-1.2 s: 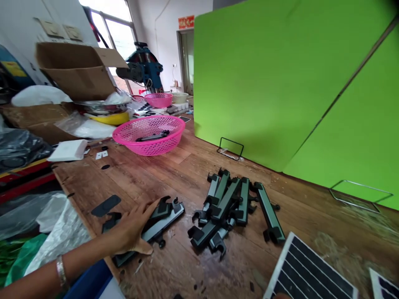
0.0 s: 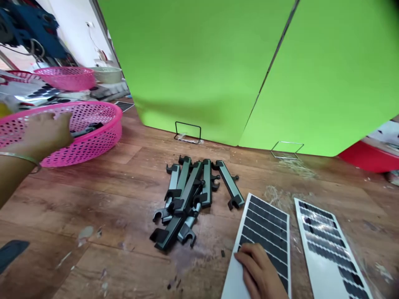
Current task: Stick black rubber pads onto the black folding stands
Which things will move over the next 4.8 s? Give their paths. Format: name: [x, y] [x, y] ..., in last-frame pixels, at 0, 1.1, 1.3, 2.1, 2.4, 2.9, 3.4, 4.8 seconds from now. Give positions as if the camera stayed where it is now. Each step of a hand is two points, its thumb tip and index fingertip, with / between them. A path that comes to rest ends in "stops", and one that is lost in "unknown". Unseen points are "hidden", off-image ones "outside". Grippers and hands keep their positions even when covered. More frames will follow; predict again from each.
black folding stand: [229, 184] [229, 184] [229, 184] [229, 184] [232, 181] [222, 193] [196, 284] outside
black rubber pad: hidden [280, 291] [280, 291] outside outside [283, 298] outside outside
right hand: [249, 269]/[236, 259] [290, 277]/[286, 285] [287, 290]/[285, 297] outside outside outside outside outside

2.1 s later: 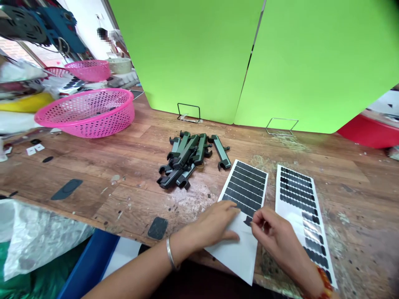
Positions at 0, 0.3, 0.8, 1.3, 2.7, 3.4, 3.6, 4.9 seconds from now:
black folding stand: [221, 152] [220, 150] [204, 150] [179, 195] [198, 204] [186, 215] [191, 223] [193, 223]
black rubber pad: [248, 221] [246, 216] [240, 212] [216, 210] [194, 204] hidden hidden hidden
left hand: [238, 236]/[241, 208] [227, 172]/[232, 163] [187, 141]/[190, 134] [164, 165]/[183, 174] [192, 179]/[208, 198] [224, 221]/[220, 210] [235, 235]/[230, 221] [166, 224]/[174, 197]
right hand: [253, 222]/[256, 229] [252, 217]/[254, 221] [244, 213]/[248, 217] [220, 209]/[225, 214] [199, 214]/[203, 216] [240, 212]/[244, 213] [253, 223]/[250, 225] [248, 216]/[252, 219]

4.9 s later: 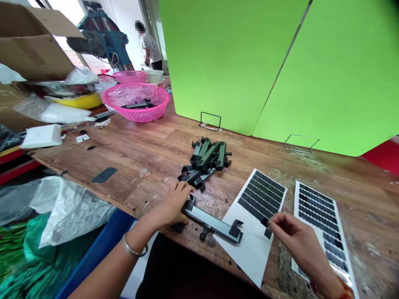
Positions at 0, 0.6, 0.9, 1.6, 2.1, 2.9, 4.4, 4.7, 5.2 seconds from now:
black folding stand: [211, 222] [201, 191] [219, 193] [223, 194] [223, 195] [190, 197] [168, 192] stops
black folding stand: [208, 155] [208, 155] [208, 155] [208, 155] [208, 155] [208, 155] [208, 155] [206, 157] [189, 149]
black rubber pad: [265, 222] [240, 204] [233, 197] [231, 193] [229, 194] hidden hidden hidden hidden
black rubber pad: [268, 233] [268, 233] [268, 233] [268, 233] [268, 233] [268, 233] hidden [261, 222] [265, 214]
left hand: [187, 218]/[196, 194] [206, 208]/[203, 177] [226, 206]/[227, 183] [230, 206]/[233, 184] [231, 207]/[233, 186] [206, 196]/[204, 201] [238, 212]/[236, 202] [207, 174]/[203, 160] [195, 149]/[180, 137]
right hand: [269, 222]/[272, 227] [243, 200]/[248, 207] [237, 193]/[241, 200] [234, 186]/[237, 195] [232, 191]/[238, 198] [262, 191]/[264, 195] unknown

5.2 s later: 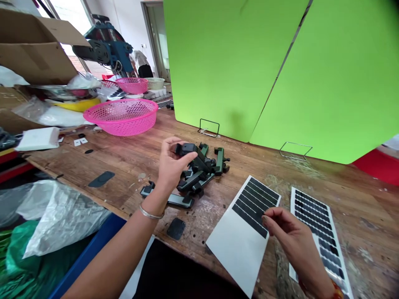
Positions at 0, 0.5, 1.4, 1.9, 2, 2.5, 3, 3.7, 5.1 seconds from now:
white sheet of rectangular black pads: [245, 230] [245, 230] [245, 230] [245, 230] [245, 230] [245, 230] [245, 230] [252, 224] [250, 223]
black folding stand: [190, 154] [223, 201] [233, 205] [230, 204] [232, 205] [225, 233] [219, 228] [219, 235] [212, 201]
black rubber pad: [263, 218] [251, 206] [238, 201] [235, 201] hidden hidden hidden hidden hidden
black rubber pad: hidden hidden hidden hidden hidden hidden [256, 223] [264, 220] [263, 220]
left hand: [196, 155]/[182, 143] [221, 184]/[225, 173] [232, 193]/[241, 187] [231, 193]/[240, 186] [235, 197]/[242, 188] [264, 257]/[266, 249] [263, 256]/[250, 226] [211, 232]/[223, 205] [214, 211]/[220, 195]
right hand: [264, 218]/[266, 219] [253, 201]/[256, 209] [240, 199]/[250, 208] [247, 222]/[235, 200] [249, 226]/[236, 202] [261, 216]/[262, 223] [259, 224]/[260, 227] [268, 224]/[269, 222] [267, 219]/[265, 217]

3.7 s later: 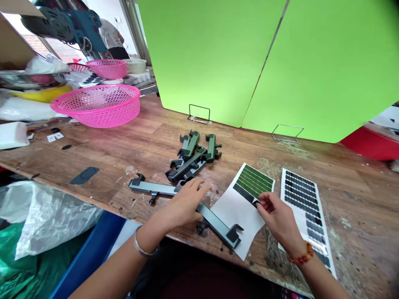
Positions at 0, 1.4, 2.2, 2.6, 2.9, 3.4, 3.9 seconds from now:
black folding stand: [212, 220] [202, 190] [224, 195] [223, 197] [223, 198] [223, 199] [218, 194]
black rubber pad: [256, 203] [254, 202] [236, 187] [231, 195] [230, 195] [230, 196] [225, 191]
left hand: [203, 218]/[215, 191] [203, 199]/[208, 182] [231, 211]/[232, 187] [233, 214]/[234, 190] [233, 215]/[234, 191] [234, 215]/[234, 191] [230, 207]/[231, 185]
right hand: [259, 205]/[260, 204] [258, 201]/[256, 200] [239, 192]/[245, 197] [237, 197]/[242, 201] [237, 196]/[240, 201] [236, 198]/[240, 202] [238, 199]/[228, 189]

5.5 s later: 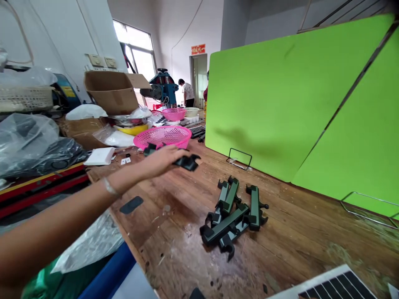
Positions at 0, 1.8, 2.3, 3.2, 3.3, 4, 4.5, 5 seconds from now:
pink plastic basket: [163, 138] [163, 138] [158, 146] [166, 168] stops
white sheet of rectangular black pads: [321, 289] [321, 289] [321, 289] [321, 289] [321, 289] outside outside outside
black folding stand: [171, 158] hidden [176, 173] stops
black folding stand: [175, 155] hidden [176, 171] stops
black folding stand: [254, 207] [254, 207] [254, 207] [258, 202] [256, 203] [280, 286] outside outside

